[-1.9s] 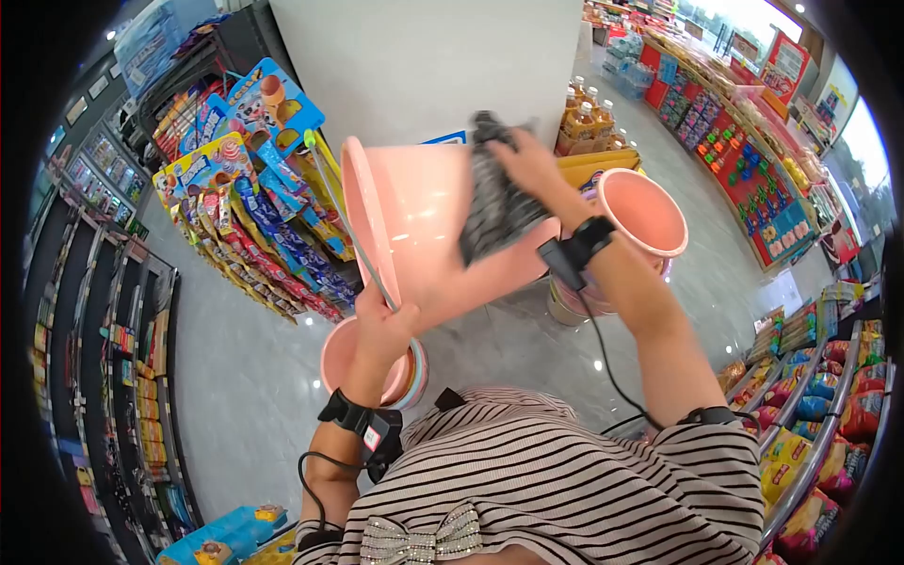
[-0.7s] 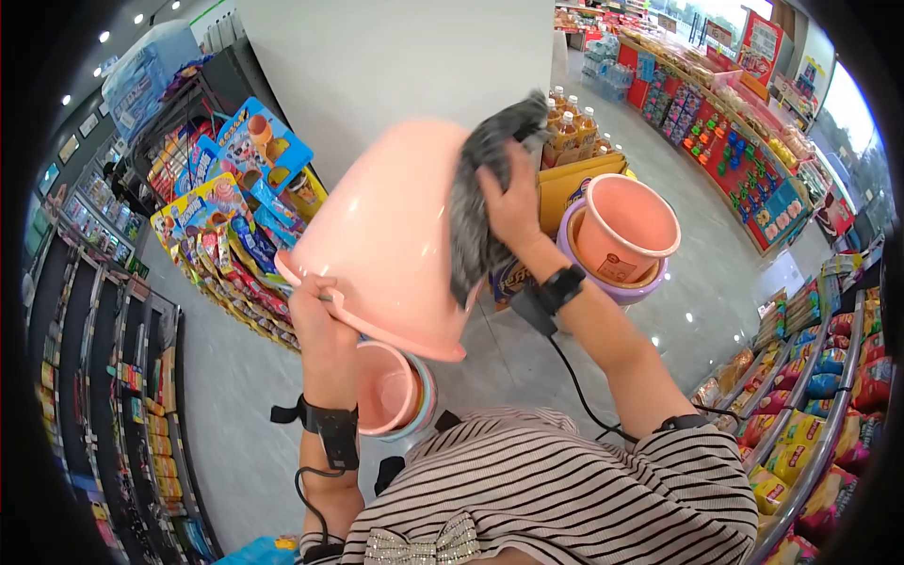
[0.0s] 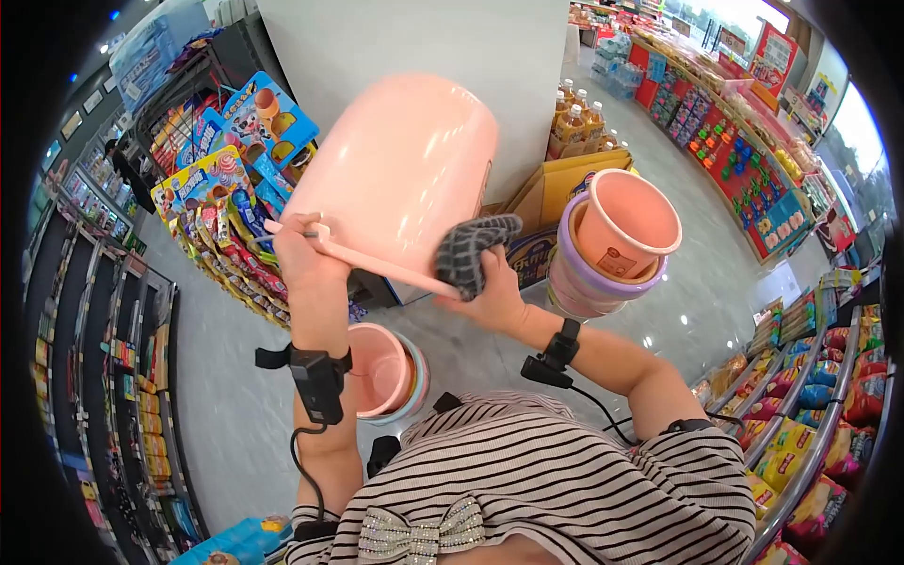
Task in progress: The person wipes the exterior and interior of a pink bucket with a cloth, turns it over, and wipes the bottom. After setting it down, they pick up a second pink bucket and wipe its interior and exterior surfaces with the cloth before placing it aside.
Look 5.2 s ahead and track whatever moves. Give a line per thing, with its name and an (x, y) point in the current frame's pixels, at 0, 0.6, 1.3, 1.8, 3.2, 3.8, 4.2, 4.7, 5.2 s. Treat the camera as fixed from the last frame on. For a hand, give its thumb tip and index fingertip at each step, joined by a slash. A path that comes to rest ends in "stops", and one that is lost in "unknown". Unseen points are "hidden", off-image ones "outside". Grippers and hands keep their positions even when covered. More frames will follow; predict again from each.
pink plastic bucket: (395, 184) (375, 272) (448, 261) (443, 243) (409, 265) (369, 208) (356, 211) (340, 207) (338, 209)
dark gray checked cloth: (470, 249) (427, 192) (467, 222) (428, 255) (419, 227) (439, 216) (391, 254) (468, 243) (445, 269)
left hand: (316, 210)/(319, 196) (472, 307)/(455, 251) (432, 302)/(437, 251) (372, 269)/(375, 230) (349, 310)/(352, 266) (327, 262)/(328, 218) (291, 231)/(304, 204) (255, 227)/(260, 208) (353, 125)/(347, 116)
right hand: (441, 302)/(474, 254) (404, 212)/(429, 170) (451, 167)/(466, 151) (414, 278)/(411, 230) (395, 178)/(410, 159) (430, 211)/(466, 182) (401, 304)/(368, 290) (468, 225)/(478, 199) (427, 234)/(446, 200)

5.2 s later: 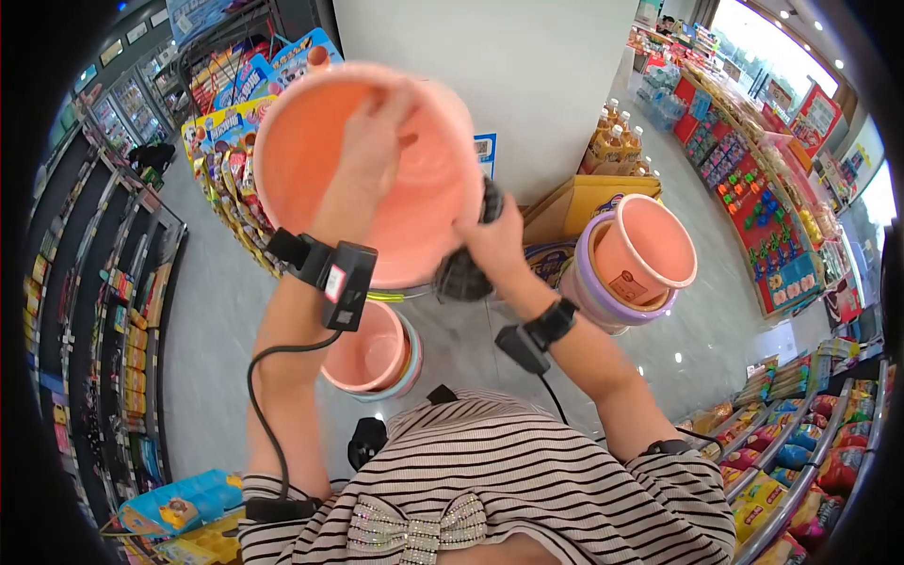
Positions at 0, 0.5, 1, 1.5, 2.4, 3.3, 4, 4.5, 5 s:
pink plastic bucket: (374, 177) (394, 195) (454, 262) (464, 270) (434, 217) (458, 204) (412, 197) (393, 199) (393, 196)
dark gray checked cloth: (469, 257) (471, 228) (497, 266) (512, 264) (452, 218) (407, 181) (486, 196) (454, 243) (426, 222)
left hand: (410, 96)/(403, 87) (402, 272)/(415, 240) (463, 275)/(472, 253) (367, 234)/(359, 218) (328, 209)/(363, 189) (380, 276)/(384, 238) (362, 216)/(366, 182) (290, 176)/(316, 164) (359, 198)/(402, 188)
right hand: (458, 219)/(482, 190) (469, 164)/(468, 178) (455, 233)/(491, 204) (488, 245)/(511, 216) (439, 275)/(435, 235) (375, 232)/(374, 195) (466, 191)/(495, 163) (427, 317)/(444, 277) (400, 282)/(415, 229)

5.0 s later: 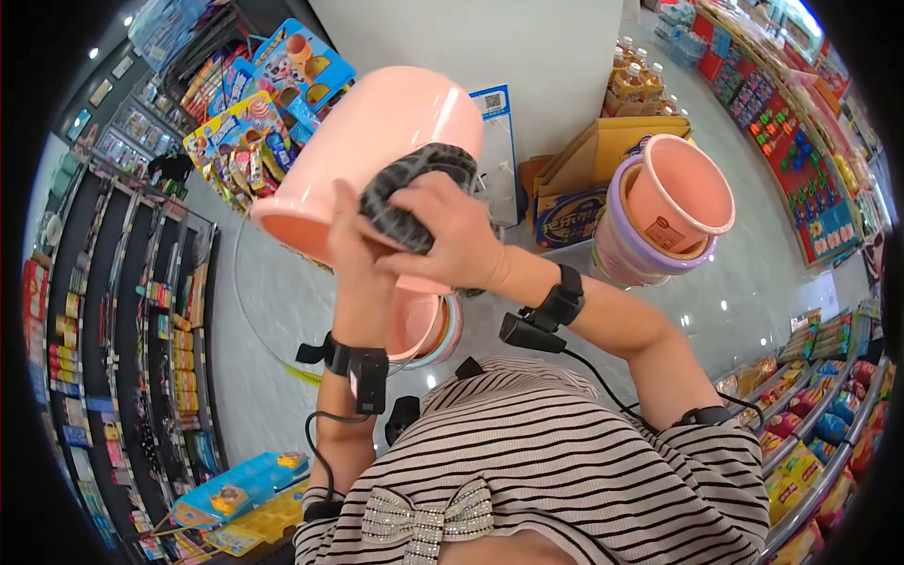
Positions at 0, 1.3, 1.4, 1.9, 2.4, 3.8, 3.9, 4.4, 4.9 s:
pink plastic bucket: (374, 169) (322, 190) (323, 193) (297, 196) (277, 214) (282, 286) (294, 277) (521, 145) (717, 145)
dark gray checked cloth: (412, 191) (432, 108) (411, 115) (347, 170) (409, 173) (320, 265) (336, 257) (600, 177) (744, 187)
left hand: (340, 178)/(387, 159) (275, 299)/(263, 233) (269, 291)/(252, 231) (222, 300)/(218, 282) (204, 351)/(203, 302) (315, 361)/(318, 344) (325, 358)/(324, 331) (369, 388)/(367, 370) (394, 353)/(396, 338)
right hand: (395, 257)/(400, 200) (408, 46)/(421, 43) (386, 82)/(422, 50) (351, 217)/(338, 170) (365, 185)/(355, 140) (291, 233)/(298, 234) (309, 224)/(317, 224) (602, 131)/(605, 129) (759, 180)/(753, 177)

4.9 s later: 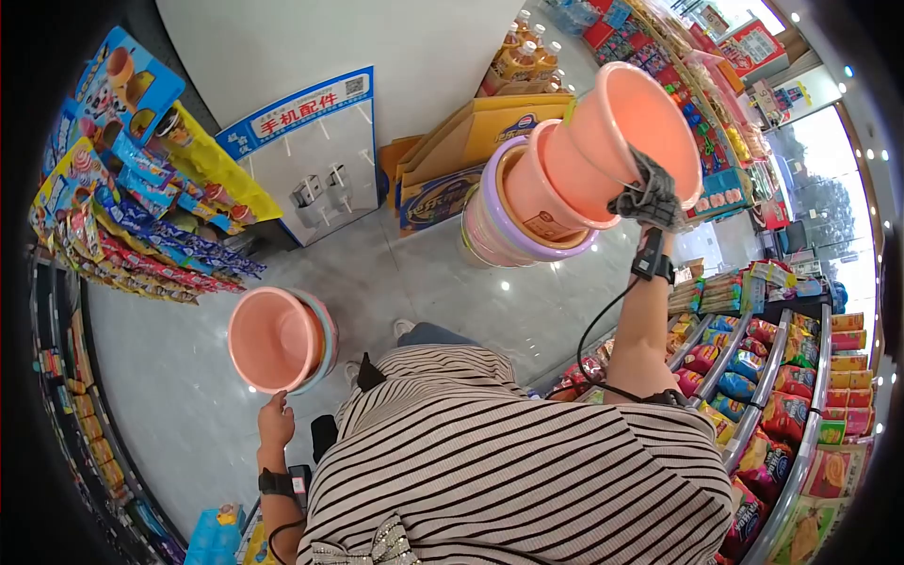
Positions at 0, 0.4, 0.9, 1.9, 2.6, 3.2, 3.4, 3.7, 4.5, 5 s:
pink plastic bucket: (624, 148) (599, 160) (579, 158) stops
dark gray checked cloth: (650, 196) (614, 209) (607, 238) (317, 318) (333, 311) (336, 319) (335, 306) (291, 260) (188, 316) (84, 357)
pink plastic bucket: (273, 339) (273, 339) (273, 339) (273, 339) (270, 339) (264, 338) (259, 336) (243, 343) (263, 364) (198, 378)
left hand: (287, 409)/(283, 391) (311, 366)/(309, 355) (362, 313)/(363, 302) (293, 395)/(301, 394) (275, 386)/(275, 389) (273, 377)/(280, 385) (261, 378)/(263, 379) (229, 391)/(229, 388) (254, 433)/(234, 430) (181, 499)/(184, 505)
right hand: (669, 191)/(662, 188) (631, 201)/(625, 199) (623, 209)/(631, 218) (318, 302)/(314, 303) (325, 293)/(331, 298) (325, 301)/(331, 302) (319, 288)/(325, 288) (270, 247)/(276, 231) (219, 303)/(186, 278) (93, 348)/(64, 349)

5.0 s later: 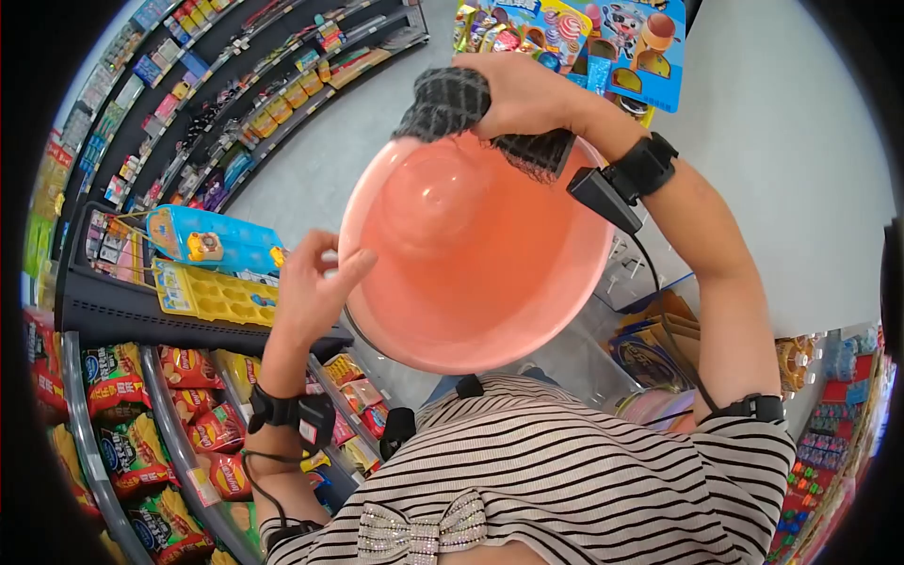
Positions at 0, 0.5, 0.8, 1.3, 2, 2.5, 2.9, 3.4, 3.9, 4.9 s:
dark gray checked cloth: (463, 113) (367, 222) (414, 199) (589, 238) (659, 203) (658, 190) (662, 226) (696, 315) (739, 197) (773, 174)
pink plastic bucket: (475, 240) (460, 317) (468, 327) (489, 323) (601, 290) (638, 274) (606, 237) (617, 235) (642, 259) (612, 267)
left hand: (370, 254)/(351, 252) (357, 272)/(354, 265) (361, 292)/(359, 285) (377, 275)/(380, 269) (590, 203)/(593, 182) (592, 202)/(593, 189) (553, 169)/(552, 157) (555, 169)/(553, 158) (574, 198)/(568, 183) (567, 187)/(565, 172)
right hand: (480, 125)/(457, 82) (393, 230)/(349, 203) (445, 222)/(416, 164) (579, 247)/(600, 201) (662, 217)/(667, 182) (664, 222)/(679, 187) (659, 236)/(679, 223) (687, 303)/(688, 294) (759, 195)/(745, 181) (815, 150)/(805, 136)

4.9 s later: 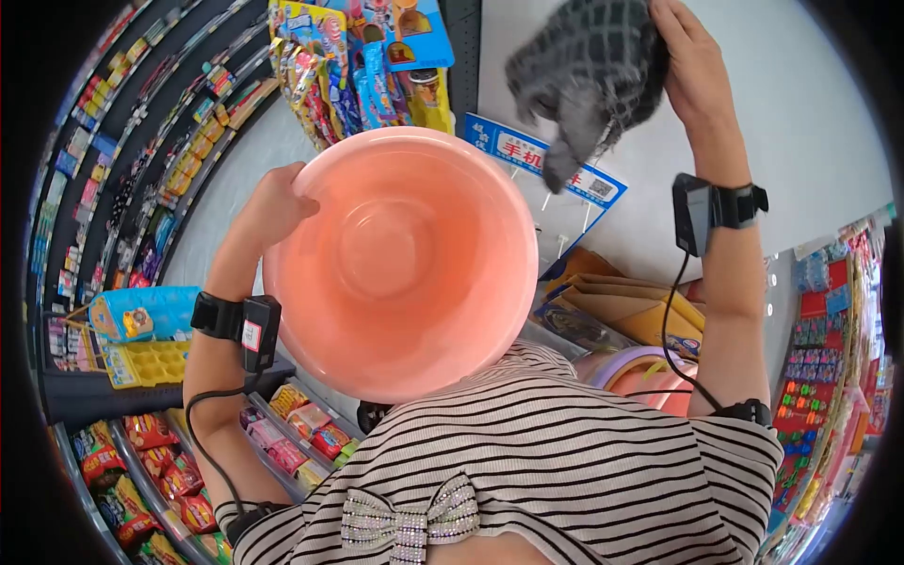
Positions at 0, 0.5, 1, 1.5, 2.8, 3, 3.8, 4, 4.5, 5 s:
dark gray checked cloth: (586, 78) (488, 161) (514, 224) (517, 180) (501, 136) (487, 149) (500, 175) (510, 193) (498, 154) (427, 184)
pink plastic bucket: (401, 263) (438, 258) (411, 253) (424, 236) (455, 229) (450, 239) (441, 255) (426, 256) (419, 227) (431, 281)
left hand: (313, 203)/(315, 187) (361, 191)/(371, 169) (332, 196)/(336, 182) (321, 198)/(327, 177) (360, 199)/(327, 143) (392, 179)/(376, 142) (366, 207)/(370, 193) (342, 216)/(346, 200) (311, 212)/(310, 198) (364, 204)/(348, 194)
right hand: (642, 16)/(628, 8) (471, 171)/(475, 127) (499, 217)/(524, 179) (482, 156)/(497, 127) (485, 135)/(463, 112) (465, 145)/(438, 122) (480, 173)/(473, 143) (485, 183)/(486, 149) (471, 138)/(463, 109) (405, 190)/(379, 162)

